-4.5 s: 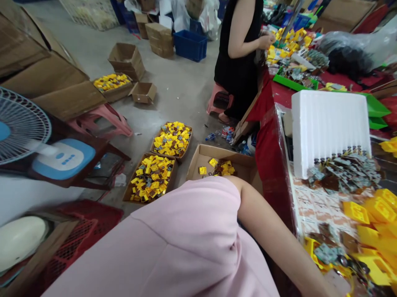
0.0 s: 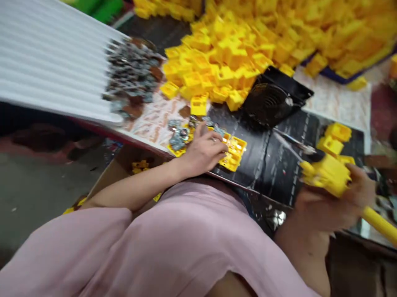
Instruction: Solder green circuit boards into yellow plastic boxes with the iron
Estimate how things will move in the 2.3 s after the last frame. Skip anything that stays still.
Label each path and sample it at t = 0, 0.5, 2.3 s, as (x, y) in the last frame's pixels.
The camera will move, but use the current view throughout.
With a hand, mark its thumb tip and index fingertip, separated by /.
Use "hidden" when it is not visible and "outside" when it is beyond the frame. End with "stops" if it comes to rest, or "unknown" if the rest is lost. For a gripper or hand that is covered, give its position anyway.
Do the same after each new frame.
yellow soldering iron: (344, 188) (293, 203) (317, 192)
right hand: (365, 184)/(350, 174) (272, 198)/(297, 188) (302, 186)/(329, 177)

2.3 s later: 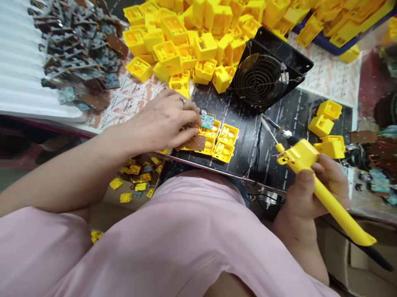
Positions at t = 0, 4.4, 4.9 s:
yellow soldering iron: (313, 177) (343, 187) (328, 167)
right hand: (298, 172)/(326, 161) (350, 179)/(373, 166) (299, 161)/(318, 162)

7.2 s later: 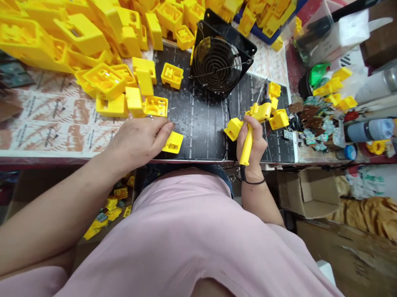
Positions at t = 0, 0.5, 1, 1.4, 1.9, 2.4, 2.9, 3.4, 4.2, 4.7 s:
yellow soldering iron: (251, 126) (259, 130) (258, 132) (245, 135) (235, 142) (231, 135) (220, 127) (213, 128) (161, 73) (173, 86)
yellow plastic box: (173, 143) (198, 141) (199, 146) (193, 143) (194, 133) (184, 140) (170, 144) (170, 141) stops
yellow plastic box: (233, 129) (234, 136) (231, 140) (222, 138) (213, 149) (212, 148) (202, 143) (199, 142) (195, 144) (195, 144)
yellow plastic box: (112, 106) (112, 106) (112, 106) (112, 106) (112, 106) (112, 106) (112, 106) (118, 106) (128, 107) (130, 111)
yellow plastic box: (156, 106) (156, 106) (156, 106) (156, 106) (156, 106) (156, 106) (156, 106) (156, 106) (149, 87) (154, 98)
left hand: (171, 127)/(168, 133) (193, 130)/(197, 127) (197, 130)/(200, 129) (193, 128)/(194, 124) (187, 137)/(196, 130) (182, 147)/(184, 124) (172, 155)/(162, 132) (156, 115)/(150, 120) (109, 88)/(142, 88) (113, 94)/(146, 96)
right hand: (242, 127)/(242, 119) (248, 133)/(250, 130) (246, 139)/(248, 132) (230, 142)/(230, 134) (209, 161)/(215, 147) (207, 161)/(214, 140) (194, 159)/(203, 133) (199, 153)/(201, 134) (159, 104)/(149, 89) (165, 102)/(158, 95)

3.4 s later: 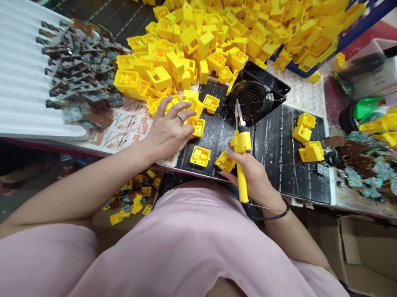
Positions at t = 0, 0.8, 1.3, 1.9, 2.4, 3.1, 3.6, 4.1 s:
yellow soldering iron: (240, 151) (204, 101) (212, 112) (211, 108) (210, 119) (226, 124) (225, 102) (225, 113)
yellow plastic box: (169, 124) (175, 125) (175, 127) (168, 127) (157, 133) (180, 146) (173, 142) (172, 143)
yellow plastic box: (196, 126) (194, 112) (198, 123) (197, 128) (198, 129) (195, 127) (191, 123) (190, 129)
left hand: (194, 133)/(188, 136) (168, 112)/(188, 111) (168, 115)/(189, 116) (159, 112)/(181, 117) (156, 116)/(170, 123) (194, 131)/(197, 140) (187, 132)/(191, 136) (184, 132)/(189, 134)
right hand: (223, 171)/(229, 155) (197, 124)/(192, 111) (203, 124)/(198, 117) (205, 120)/(199, 115) (203, 139)/(196, 128) (208, 145)/(190, 145) (203, 129)/(200, 111) (203, 138)/(199, 120)

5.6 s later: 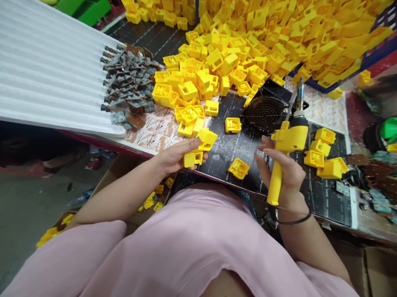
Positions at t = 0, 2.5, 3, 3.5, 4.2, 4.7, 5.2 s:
yellow soldering iron: (283, 148) hidden (255, 131) (253, 136) (252, 126) (224, 95) (238, 105)
yellow plastic box: (207, 139) (219, 157) stops
yellow plastic box: (193, 158) hidden (205, 152) stops
yellow plastic box: (233, 125) hidden hidden hidden (237, 147) stops
yellow plastic box: (186, 128) (186, 128) (186, 128) (186, 128) (186, 124) (185, 120) (185, 137)
left hand: (205, 140)/(207, 149) (211, 154)/(213, 149) (197, 156)/(205, 156) (201, 159)/(207, 160) (201, 131)/(200, 118) (188, 131)/(188, 111) (196, 147)/(194, 127)

